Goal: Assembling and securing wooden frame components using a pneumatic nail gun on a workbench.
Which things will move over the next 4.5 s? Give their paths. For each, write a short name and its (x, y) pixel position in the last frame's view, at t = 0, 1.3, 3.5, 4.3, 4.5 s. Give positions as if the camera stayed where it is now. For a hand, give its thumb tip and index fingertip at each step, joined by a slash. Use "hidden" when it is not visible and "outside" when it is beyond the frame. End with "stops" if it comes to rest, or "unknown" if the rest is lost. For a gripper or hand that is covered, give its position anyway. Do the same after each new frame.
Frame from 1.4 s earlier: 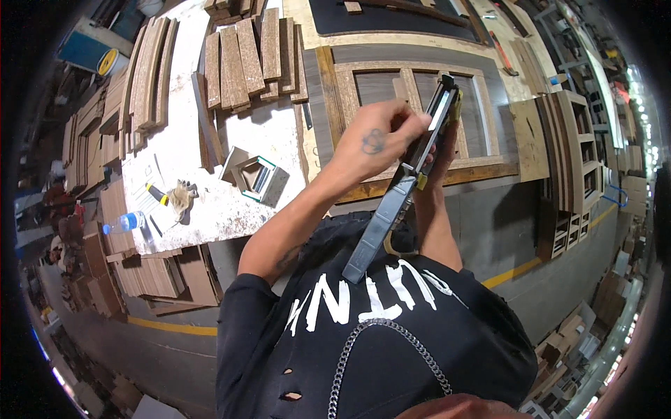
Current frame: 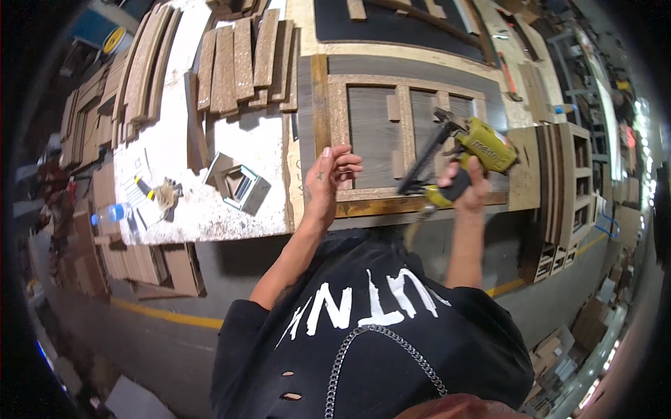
yellow pneumatic nail gun: (472, 155) (500, 143) (402, 196) (410, 192) (413, 190)
left hand: (321, 151)/(345, 149) (341, 152)/(319, 140) (347, 118)/(332, 98) (345, 123)/(334, 108) (345, 122)/(332, 110)
right hand: (474, 158)/(456, 151) (491, 144)/(506, 138) (408, 209)/(399, 196) (415, 212)/(408, 191) (418, 214)/(412, 187)

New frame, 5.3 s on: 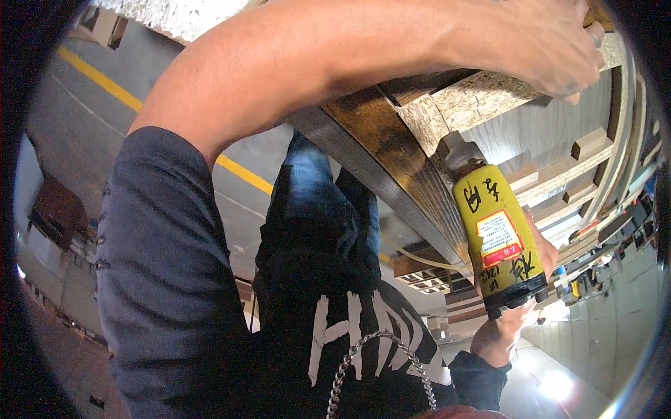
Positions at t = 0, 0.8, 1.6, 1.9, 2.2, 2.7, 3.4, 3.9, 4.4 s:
yellow pneumatic nail gun: (495, 230) (489, 228) (485, 230) (488, 226) (496, 229) (484, 216) (476, 207) (544, 224) (532, 172)
left hand: (574, 66)/(558, 42) (578, 64)/(573, 27) (577, 66)/(586, 32) (581, 66)/(587, 32) (571, 64)/(571, 32) (579, 70)/(582, 37) (572, 67)/(575, 37) (548, 77)/(577, 36) unknown
right hand: (462, 250)/(505, 196) (467, 247)/(494, 203) (468, 241)/(491, 206) (472, 248)/(493, 208) (457, 265)/(498, 200) (464, 254)/(488, 200) (465, 253)/(488, 187) (520, 249)/(542, 223) (541, 198)/(557, 188)

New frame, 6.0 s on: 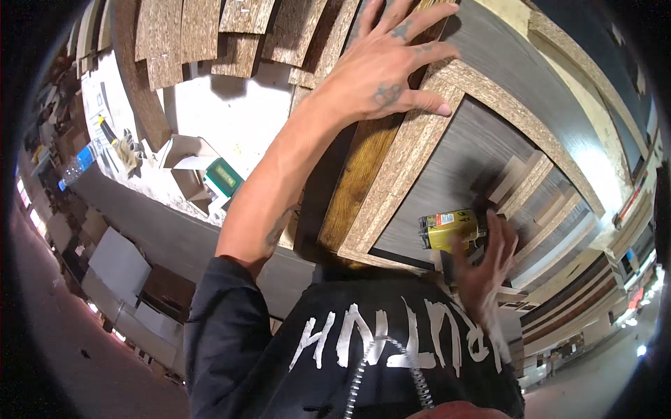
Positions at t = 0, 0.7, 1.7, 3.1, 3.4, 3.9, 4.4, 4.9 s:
yellow pneumatic nail gun: (454, 235) (521, 269) (531, 154) (520, 135) (516, 123) (582, 253) (571, 257) (572, 266)
left hand: (448, 110)/(444, 52) (445, 107)/(448, 51) (434, 85)/(458, 47) (442, 76)/(462, 48) (444, 93)/(457, 41) (451, 108)/(457, 43) (441, 175)/(447, 147) (573, 214)/(587, 199)
right hand: (464, 232)/(494, 211) (503, 286)/(518, 262) (522, 171)/(528, 131) (522, 174)/(525, 131) (517, 167)/(524, 119) (563, 256)/(573, 245) (563, 265)/(576, 260) (537, 252)/(559, 246)

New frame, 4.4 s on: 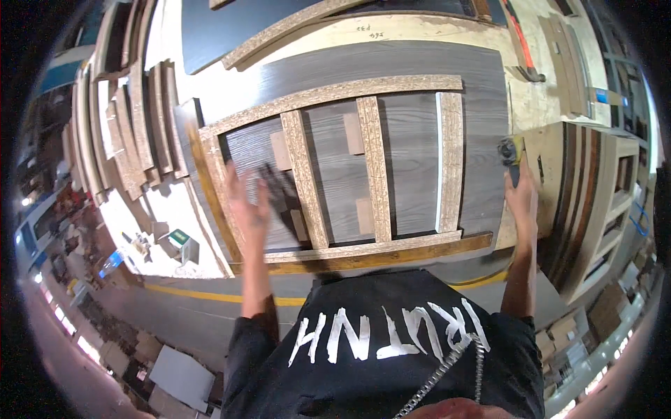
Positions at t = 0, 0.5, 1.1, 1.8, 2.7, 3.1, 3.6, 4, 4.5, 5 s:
long narrow particleboard strip: (330, 92) (333, 90) (335, 88) (338, 89) (348, 91) (344, 92) (350, 91) (354, 90) stops
wide particleboard strip with white edge: (450, 162) (450, 155) (462, 157) (436, 153) (440, 158) (442, 161) (447, 163) (449, 159) (450, 160) (459, 155)
left hand: (260, 177)/(243, 160) (420, 112)/(415, 87) (418, 100)/(423, 76) (424, 97)/(435, 75) (427, 95)/(435, 76) (423, 97)/(437, 78) (421, 97)/(438, 77) (422, 97)/(442, 77) (443, 95)/(442, 76) (460, 110)/(439, 76)
right hand: (512, 173)/(526, 156) (444, 180)/(470, 156) (449, 180)/(471, 162) (439, 203)/(463, 189) (433, 141)/(466, 119) (435, 114)/(461, 95) (437, 115)/(463, 96) (439, 115)/(463, 95) (445, 120)/(462, 93) (499, 171)/(528, 155)

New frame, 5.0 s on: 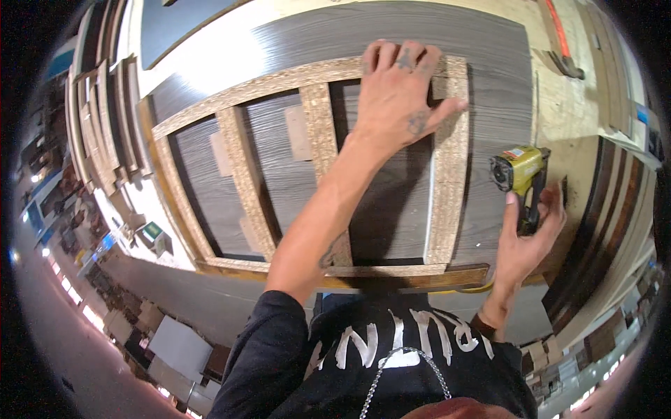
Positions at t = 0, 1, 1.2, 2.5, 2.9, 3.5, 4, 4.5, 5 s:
yellow pneumatic nail gun: (523, 180) (544, 86) (541, 91) (552, 90) (545, 83) (540, 77) (525, 68) (556, 144) (508, 210)
left hand: (462, 105)/(433, 55) (464, 104)/(437, 55) (469, 108)/(442, 57) (467, 96)/(444, 53) (466, 94)/(443, 51) (461, 93)/(439, 50) (463, 95)/(440, 53) (465, 100)/(437, 44) (431, 221)/(453, 207)
right hand: (508, 197)/(553, 182) (558, 123)/(558, 87) (552, 120)/(551, 72) (574, 128)/(565, 61) (574, 132)/(564, 61) (564, 123)/(549, 67) (543, 94)/(523, 78) (547, 172)/(554, 149) (498, 237)/(523, 218)

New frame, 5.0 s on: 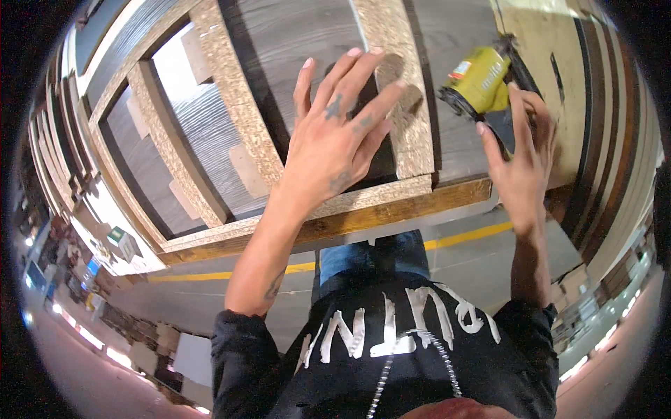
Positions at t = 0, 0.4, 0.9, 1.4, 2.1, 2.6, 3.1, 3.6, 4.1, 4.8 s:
yellow pneumatic nail gun: (489, 89) (492, 99) (492, 99) (492, 99) (492, 99) (492, 99) (492, 99) (549, 96) (478, 226) (462, 226)
wide particleboard strip with white edge: (396, 65) (396, 103) (399, 112) (402, 108) (404, 113) (405, 112) (406, 113) (408, 113) hidden hidden
left hand: (385, 118)/(404, 84) (422, 135)/(420, 120) (418, 135)/(417, 123) (415, 136)/(422, 121) (423, 136)/(429, 119) (429, 135)/(429, 119) (428, 133)/(429, 117) (433, 137)/(434, 111) (427, 132)/(440, 104) (427, 135)/(437, 109)
right hand: (488, 130)/(511, 91) (410, 203)/(432, 167) (411, 202)/(430, 170) (411, 201)/(430, 171) (412, 201)/(432, 170) (411, 203)/(430, 169) (422, 201)/(438, 170) (528, 124)/(554, 86) (486, 220)/(485, 184) (473, 232)/(478, 190)

